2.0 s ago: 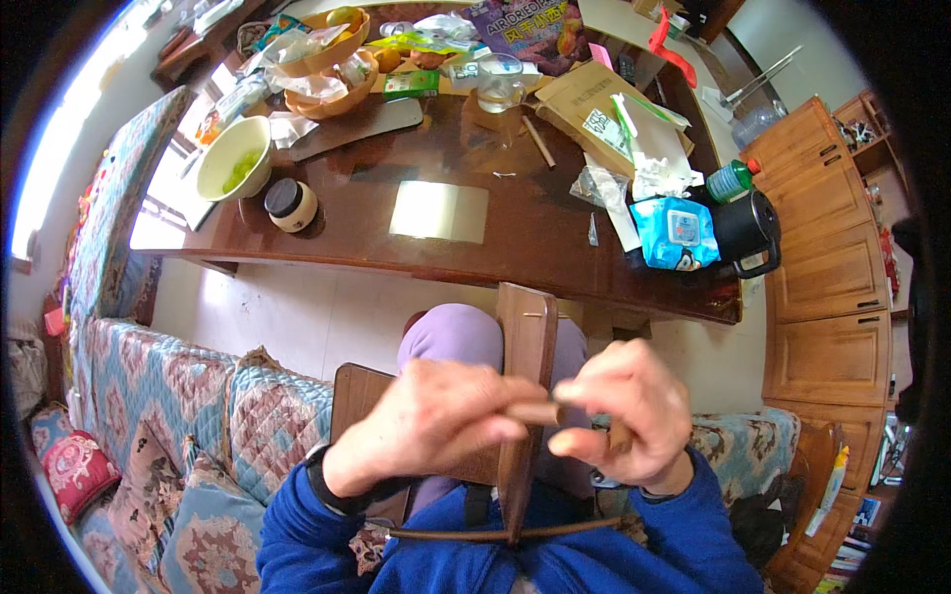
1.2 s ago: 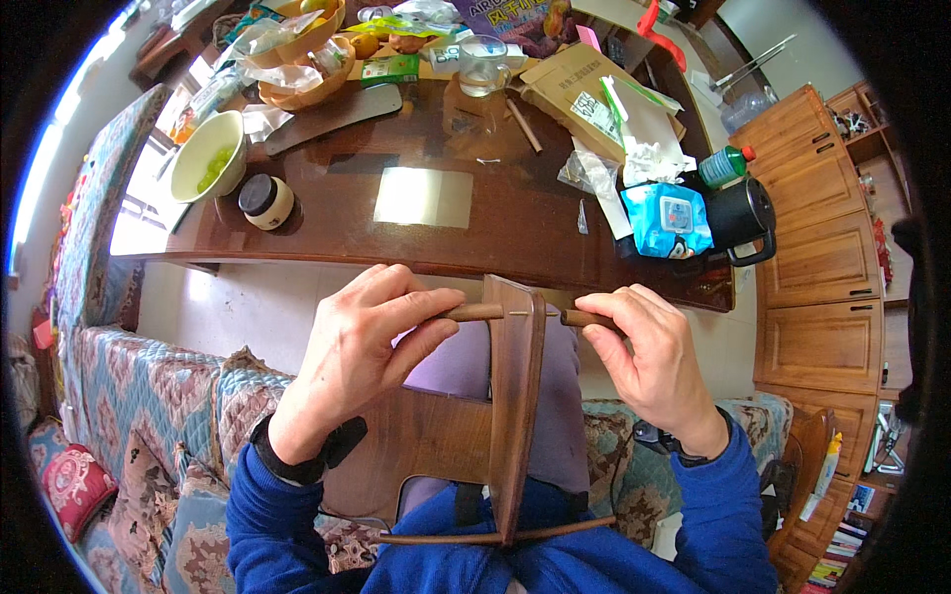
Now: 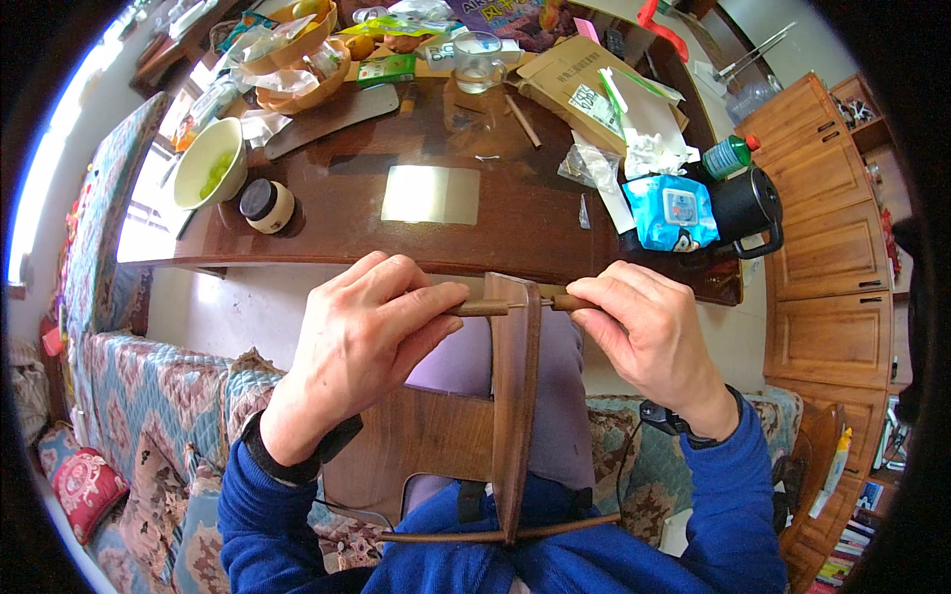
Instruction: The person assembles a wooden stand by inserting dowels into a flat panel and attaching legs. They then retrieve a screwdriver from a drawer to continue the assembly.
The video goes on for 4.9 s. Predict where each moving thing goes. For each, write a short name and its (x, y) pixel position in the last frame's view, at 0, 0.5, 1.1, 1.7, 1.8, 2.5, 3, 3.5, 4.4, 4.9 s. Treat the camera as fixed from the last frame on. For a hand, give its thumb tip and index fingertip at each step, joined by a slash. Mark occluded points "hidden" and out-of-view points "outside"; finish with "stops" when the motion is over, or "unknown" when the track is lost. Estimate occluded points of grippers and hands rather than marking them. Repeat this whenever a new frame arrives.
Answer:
left hand: (449, 323)/(456, 294) (450, 323)/(457, 291) (453, 326)/(449, 303) (457, 326)/(457, 302) (459, 322)/(455, 300) (465, 323)/(468, 296) (454, 316)/(459, 290) (465, 307)/(446, 323) (471, 324)/(470, 299) (470, 318)/(472, 291)
right hand: (583, 315)/(584, 290) (585, 320)/(585, 295) (580, 321)/(586, 293) (584, 320)/(594, 297) (585, 321)/(592, 296) (583, 325)/(594, 293) (598, 326)/(588, 306) (602, 304)/(589, 277) (599, 305)/(594, 280) (590, 316)/(588, 284)

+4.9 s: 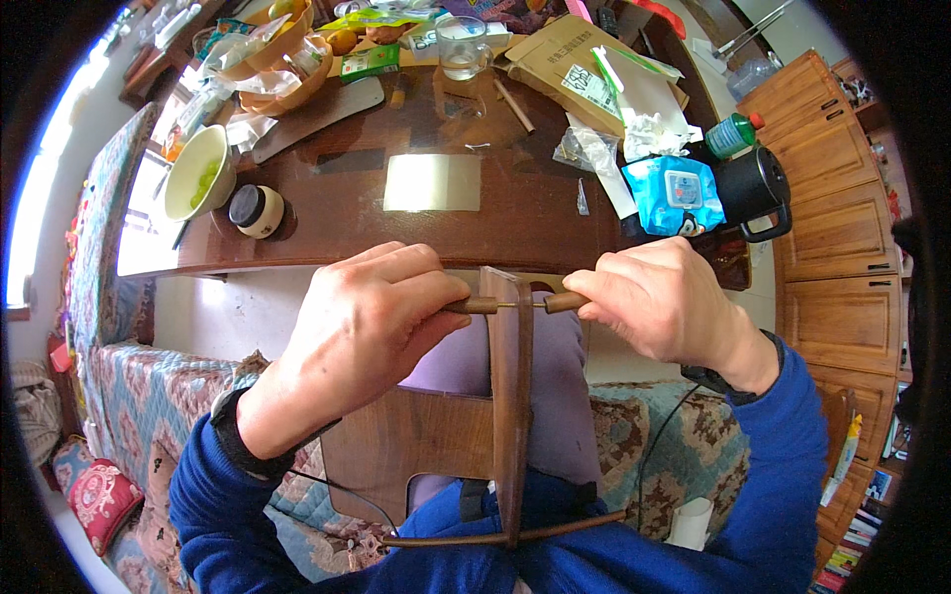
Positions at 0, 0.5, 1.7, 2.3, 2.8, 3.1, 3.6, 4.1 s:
wooden dowel with screw tip: (462, 306) (463, 304) (474, 303) (472, 308) (468, 286) (469, 286) (470, 297) (464, 297)
wooden dowel with threaded socket: (572, 300) (574, 295) (590, 299) (570, 306) (564, 280) (563, 279) (575, 297) (570, 300)
left hand: (456, 323)/(457, 295) (455, 321)/(452, 298) (465, 321)/(463, 296) (465, 326)/(463, 299) (453, 299)/(448, 277) (450, 301)/(446, 281) (460, 312)/(466, 284) (461, 315)/(451, 293)
right hand: (587, 314)/(583, 281) (580, 317)/(600, 296) (581, 312)/(587, 290) (576, 313)/(584, 309) (593, 293)/(569, 268) (573, 296)/(559, 272) (563, 313)/(570, 300) (577, 317)/(573, 286)

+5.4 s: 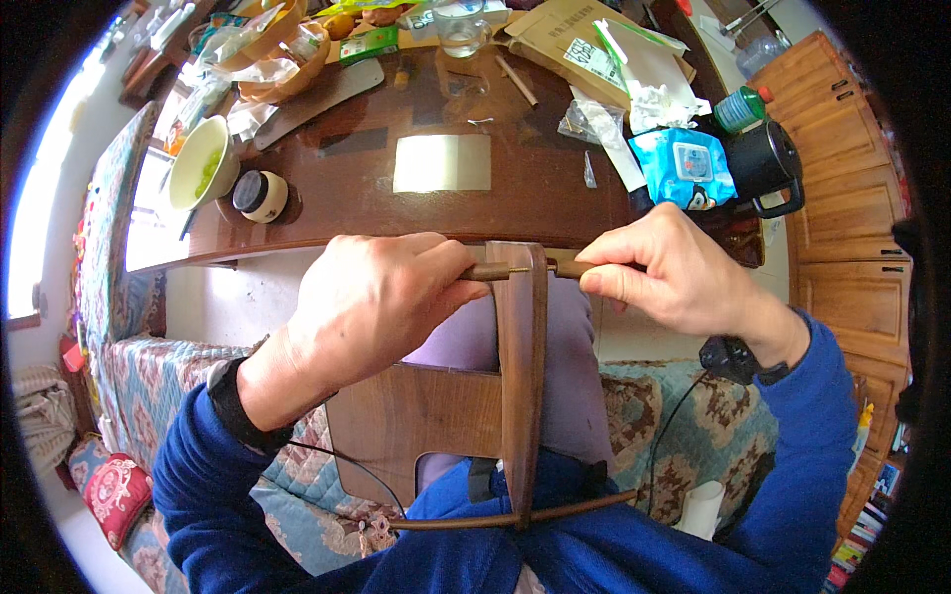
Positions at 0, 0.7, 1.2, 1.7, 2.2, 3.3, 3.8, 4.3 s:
wooden dowel with threaded socket: (581, 269) (579, 268) (586, 271) (576, 272) (586, 259) (591, 275) (579, 258) (592, 252)
left hand: (471, 289)/(450, 275) (462, 300)/(442, 297) (463, 286)/(452, 261) (458, 285)/(416, 274) (448, 281)/(437, 295) (459, 291)/(423, 266) (473, 278)/(449, 283) (469, 285)/(440, 279)
right hand: (585, 285)/(593, 284) (602, 279)/(601, 242) (583, 287)/(582, 261) (586, 286)/(576, 287) (616, 267)/(597, 235) (605, 278)/(602, 303) (604, 266)/(584, 230) (604, 269)/(597, 213)

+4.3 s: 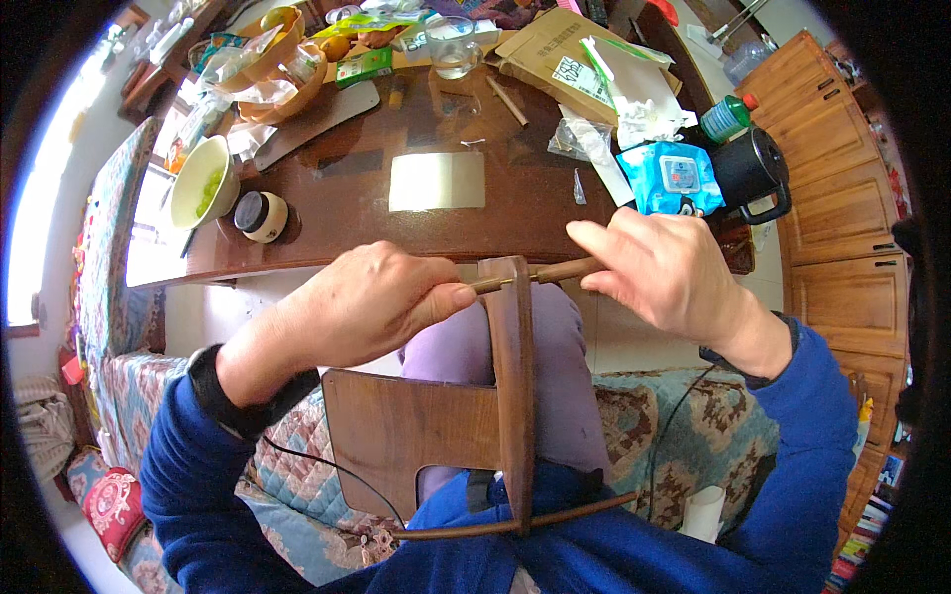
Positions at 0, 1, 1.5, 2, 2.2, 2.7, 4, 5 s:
wooden dowel with threaded socket: (580, 267) (573, 291) (568, 277) (582, 297) (574, 274) (579, 286) (582, 264) (568, 265)
left hand: (464, 302)/(437, 297) (465, 305)/(436, 286) (467, 295)/(439, 321) (483, 306)/(446, 285) (477, 298)/(456, 304) (475, 305)/(440, 286) (482, 286)/(461, 290) (485, 302)/(459, 332)
right hand: (592, 283)/(583, 230) (579, 299)/(577, 303) (604, 281)/(581, 249) (588, 295)/(590, 318) (595, 286)/(583, 250) (588, 297)/(582, 304) (587, 280)/(574, 245) (604, 270)/(584, 245)

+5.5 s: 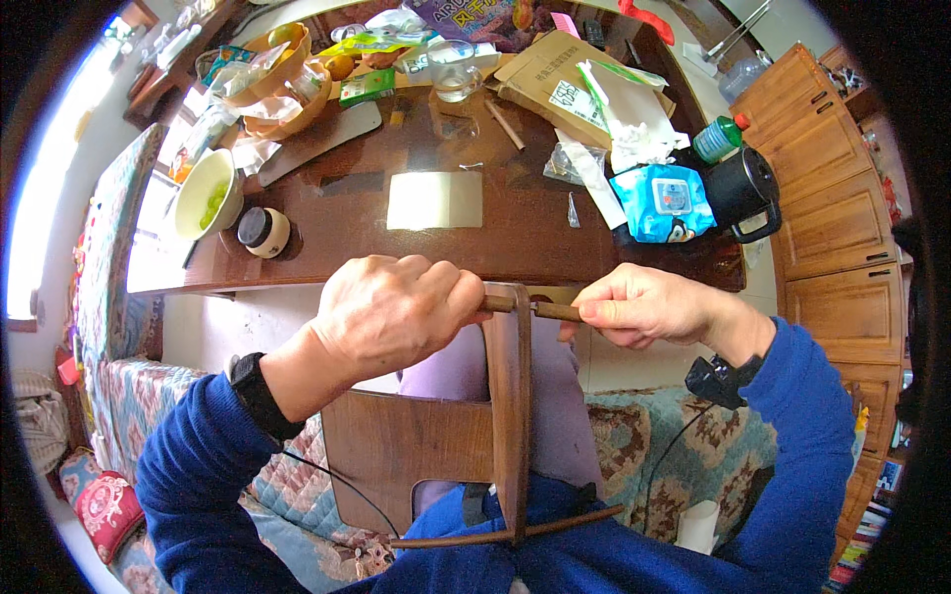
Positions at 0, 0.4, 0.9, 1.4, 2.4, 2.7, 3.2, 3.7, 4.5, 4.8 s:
wooden dowel with threaded socket: (569, 313) (554, 294) (567, 316) (560, 286) (564, 303) (557, 282) (555, 287) (558, 292) (569, 298) (562, 287)
left hand: (477, 315)/(446, 300) (477, 313)/(451, 360) (475, 318)/(446, 302) (480, 319)/(459, 336) (481, 313)/(452, 299) (473, 313)/(442, 304) (483, 319)/(456, 324) (477, 314)/(442, 299) (485, 324)/(450, 306) (474, 310)/(443, 297)
right hand: (576, 312)/(568, 331) (580, 296)/(565, 267) (568, 312)/(580, 353) (572, 296)/(570, 269) (574, 308)/(573, 325) (577, 297)/(560, 259) (570, 299)/(562, 273) (567, 301)/(560, 283) (575, 305)/(578, 316) (570, 288)/(565, 289)

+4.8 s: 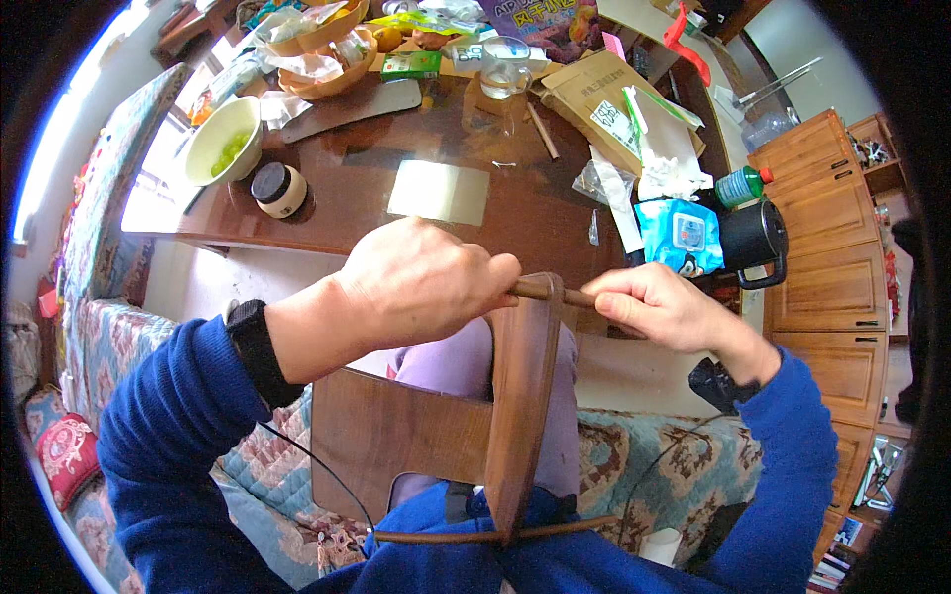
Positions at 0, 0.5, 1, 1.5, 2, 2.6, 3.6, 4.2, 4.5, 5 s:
wooden dowel with screw tip: (523, 288) (509, 298) (503, 289) (517, 299) (518, 297) (511, 294) (527, 294) (517, 293) (525, 297) (499, 300)
left hand: (501, 308)/(470, 289) (501, 312)/(468, 303) (497, 308)/(464, 295) (505, 313)/(471, 294) (516, 316)/(475, 312) (507, 312)/(469, 302) (521, 311)/(482, 304) (508, 305)/(486, 289) (522, 303)/(483, 342) (494, 315)/(458, 300)
right hand: (596, 302)/(587, 303) (590, 316)/(595, 295) (595, 310)/(596, 280) (596, 319)/(601, 341) (589, 309)/(599, 276) (596, 305)/(601, 282) (591, 313)/(595, 282) (605, 312)/(602, 288) (607, 304)/(596, 282) (589, 326)/(590, 319)

